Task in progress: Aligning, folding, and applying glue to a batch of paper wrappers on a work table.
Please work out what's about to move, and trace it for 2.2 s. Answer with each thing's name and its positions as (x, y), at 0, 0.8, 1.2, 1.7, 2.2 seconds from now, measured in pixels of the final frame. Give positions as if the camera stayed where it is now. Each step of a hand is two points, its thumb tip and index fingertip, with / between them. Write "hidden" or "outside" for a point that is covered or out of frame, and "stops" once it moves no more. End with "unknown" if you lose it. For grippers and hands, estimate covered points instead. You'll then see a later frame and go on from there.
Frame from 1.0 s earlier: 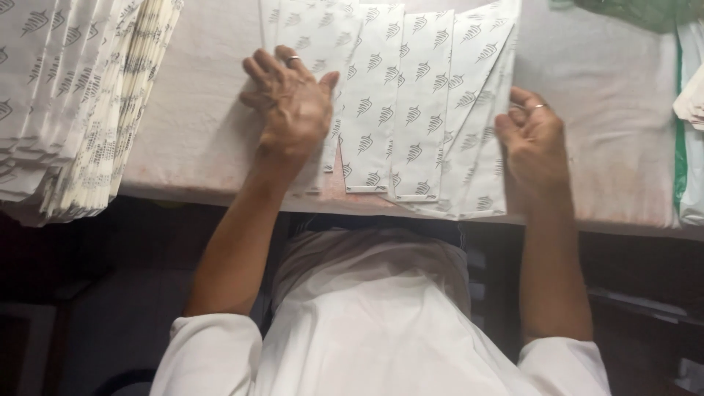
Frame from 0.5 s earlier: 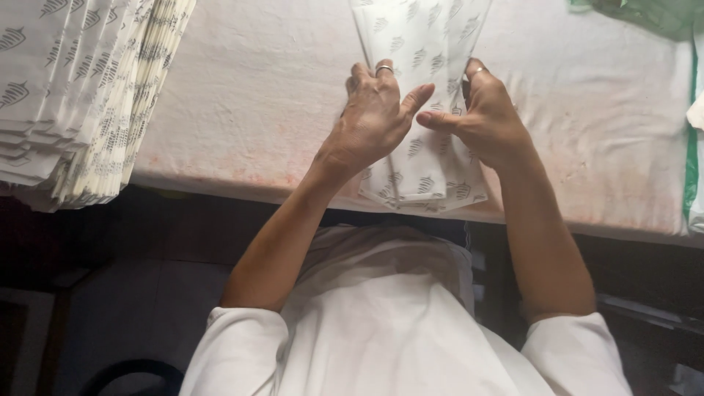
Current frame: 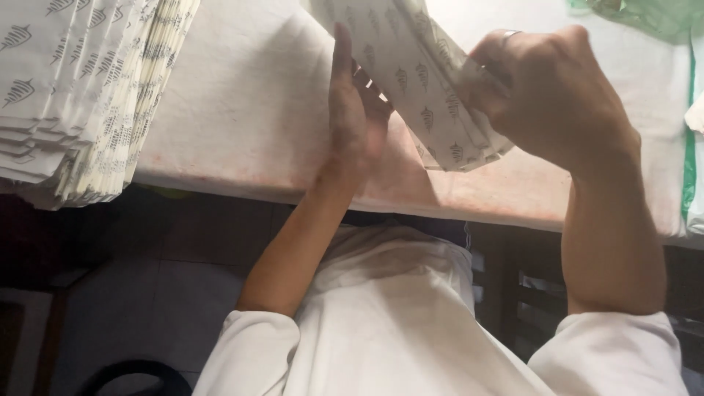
bunch of white leaf-printed paper wrappers: (407, 72) (388, 67) (427, 73) (452, 122) (459, 128)
left hand: (343, 32)/(379, 25) (341, 42)/(380, 31) (369, 58)/(363, 37) (375, 123)/(349, 80) (392, 126)/(371, 80)
right hand: (469, 84)/(471, 73) (452, 179)/(508, 91) (491, 124)/(528, 110) (562, 126)/(582, 139) (608, 134)/(583, 103)

